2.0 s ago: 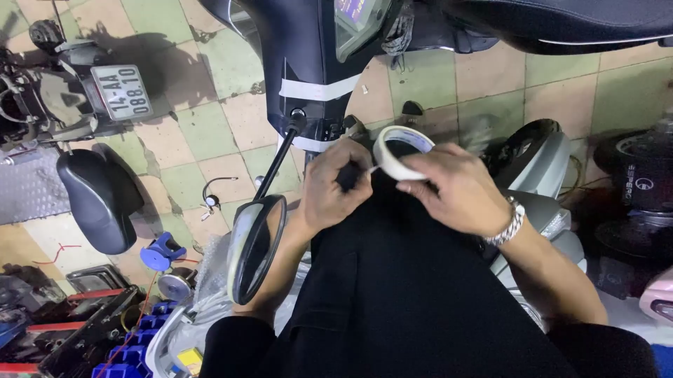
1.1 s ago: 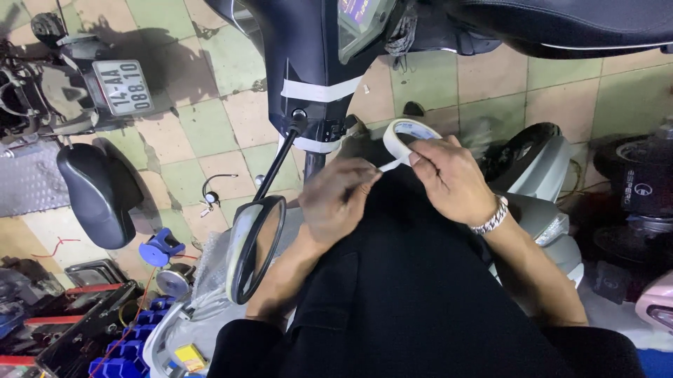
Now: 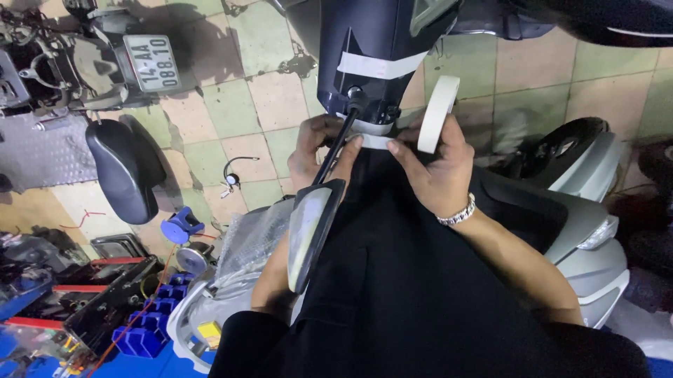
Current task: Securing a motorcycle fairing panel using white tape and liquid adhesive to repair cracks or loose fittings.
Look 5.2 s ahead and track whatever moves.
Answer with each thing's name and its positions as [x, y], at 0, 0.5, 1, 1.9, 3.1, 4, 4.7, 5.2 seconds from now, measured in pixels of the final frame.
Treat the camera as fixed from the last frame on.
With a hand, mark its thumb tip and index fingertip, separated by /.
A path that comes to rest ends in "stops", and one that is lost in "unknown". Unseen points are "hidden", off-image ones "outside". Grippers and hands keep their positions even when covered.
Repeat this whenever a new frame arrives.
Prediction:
white masking tape roll: [439, 113] [432, 109] [430, 106] [439, 91] [487, 52] outside outside outside
short strip of white tape: [375, 142] [369, 131] stops
left hand: [357, 135]/[339, 123] [356, 122]/[333, 111] [356, 123]/[334, 111] [398, 123]/[311, 76] [405, 178]/[411, 169] outside outside outside
right hand: [391, 141]/[414, 125] [382, 132]/[408, 120] [382, 130]/[409, 119] [406, 102]/[422, 101] [464, 64]/[459, 66] outside outside outside

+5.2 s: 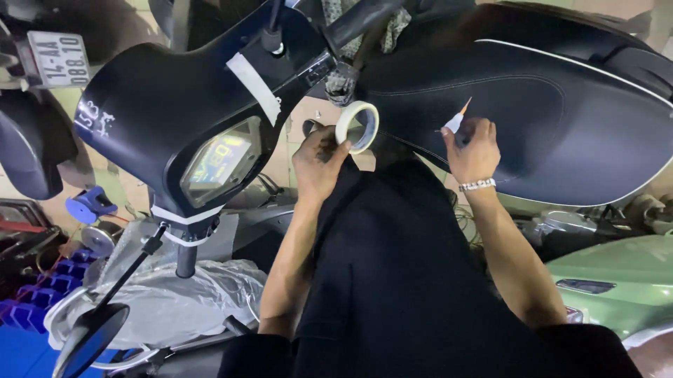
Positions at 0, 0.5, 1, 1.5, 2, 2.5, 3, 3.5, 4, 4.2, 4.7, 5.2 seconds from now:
white masking tape roll: [357, 127] [422, 117] [422, 115] [419, 115] [418, 114] [418, 114] [419, 114] [419, 114] [419, 114] [418, 114] [422, 112] [437, 103]
small glue bottle with orange nozzle: [455, 121] [460, 118] [419, 66] [384, 52] [361, 55] [354, 59] [357, 62] [358, 63] [367, 60] [368, 58] [404, 45] [509, 103]
left hand: [350, 142]/[340, 131] [407, 118]/[405, 109] [410, 119]/[404, 108] [408, 121]/[404, 112] [406, 121]/[405, 112] [408, 121]/[405, 111] [407, 122]/[405, 111] [409, 123]/[405, 110] [407, 122]/[404, 111] [408, 122]/[405, 110] [409, 119]/[406, 110] [426, 113]/[420, 98]
right hand: [442, 127]/[470, 128] [448, 126]/[458, 134] [400, 80]/[399, 65] [383, 59]/[382, 33] [359, 55]/[370, 43] [351, 60]/[362, 48] [356, 63]/[368, 49] [359, 65]/[369, 51] [366, 61]/[377, 47] [367, 58]/[379, 46] [407, 47]/[413, 32] [498, 117]/[507, 117]

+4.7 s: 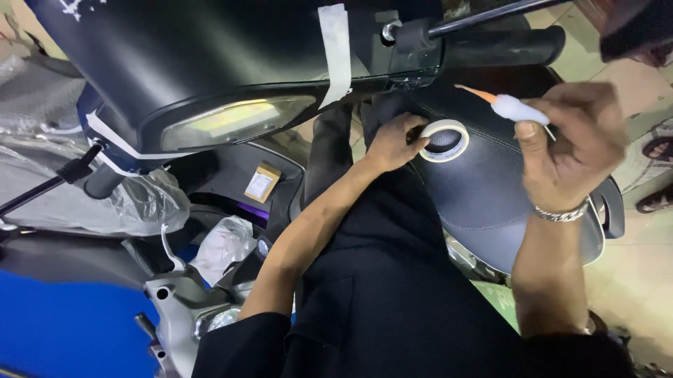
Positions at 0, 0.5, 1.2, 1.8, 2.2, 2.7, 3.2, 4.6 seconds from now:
white masking tape roll: [444, 141] [460, 140] [463, 146] stops
small glue bottle with orange nozzle: [512, 108] [509, 169] [510, 181] stops
left hand: [428, 139]/[428, 127] [445, 141]/[449, 124] outside [430, 53]/[420, 39] [435, 83]/[410, 40] [432, 82]/[411, 38] [436, 83]/[415, 41] [432, 82]/[415, 44]
right hand: [524, 123]/[527, 98] [495, 177]/[500, 181] [415, 135]/[429, 105] [412, 81]/[409, 48] [404, 61]/[398, 53] [401, 60]/[401, 51] [408, 55]/[406, 50] [400, 55]/[399, 52]

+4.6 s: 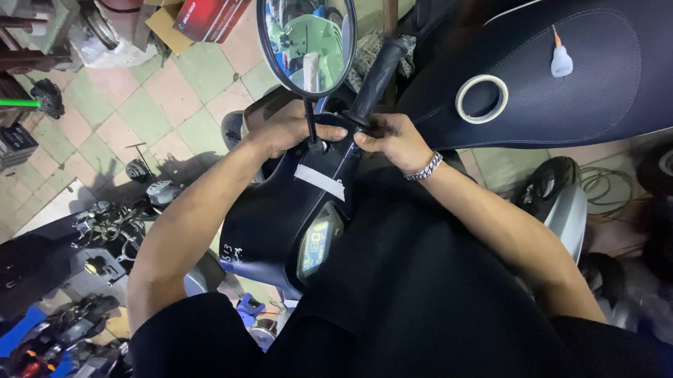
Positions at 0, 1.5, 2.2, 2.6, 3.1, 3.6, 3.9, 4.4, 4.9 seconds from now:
left hand: [356, 134]/[336, 133] [355, 137]/[345, 126] [356, 128]/[347, 111] [352, 129]/[349, 111] [356, 128]/[354, 109] [357, 131]/[356, 108] [360, 131]/[358, 111] [346, 131]/[352, 117] [346, 132]/[352, 117]
right hand: [348, 136]/[355, 132] [345, 134]/[354, 131] [352, 141]/[355, 132] [354, 138]/[358, 124] [353, 142]/[359, 116] [352, 141]/[359, 109] stops

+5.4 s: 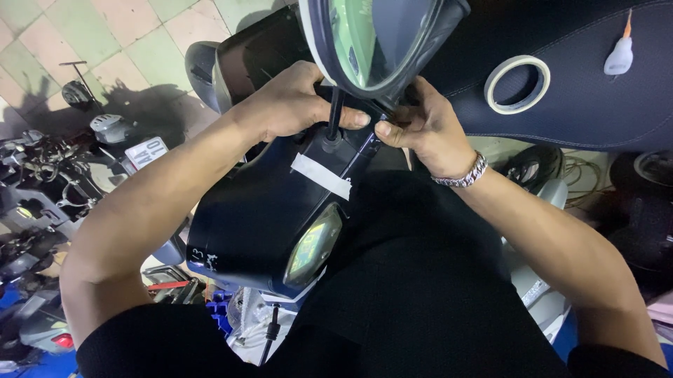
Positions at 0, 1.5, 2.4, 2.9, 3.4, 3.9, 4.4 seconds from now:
left hand: [365, 121]/[374, 90] [365, 120]/[374, 89] [364, 122]/[374, 81] [366, 120]/[372, 83] [367, 122]/[376, 85] [381, 125]/[363, 108] [391, 132]/[362, 116]
right hand: [378, 130]/[383, 81] [377, 130]/[384, 77] [376, 129]/[383, 80] [376, 130]/[384, 83] [377, 129]/[386, 82] [368, 122]/[396, 79] [368, 118]/[395, 79]

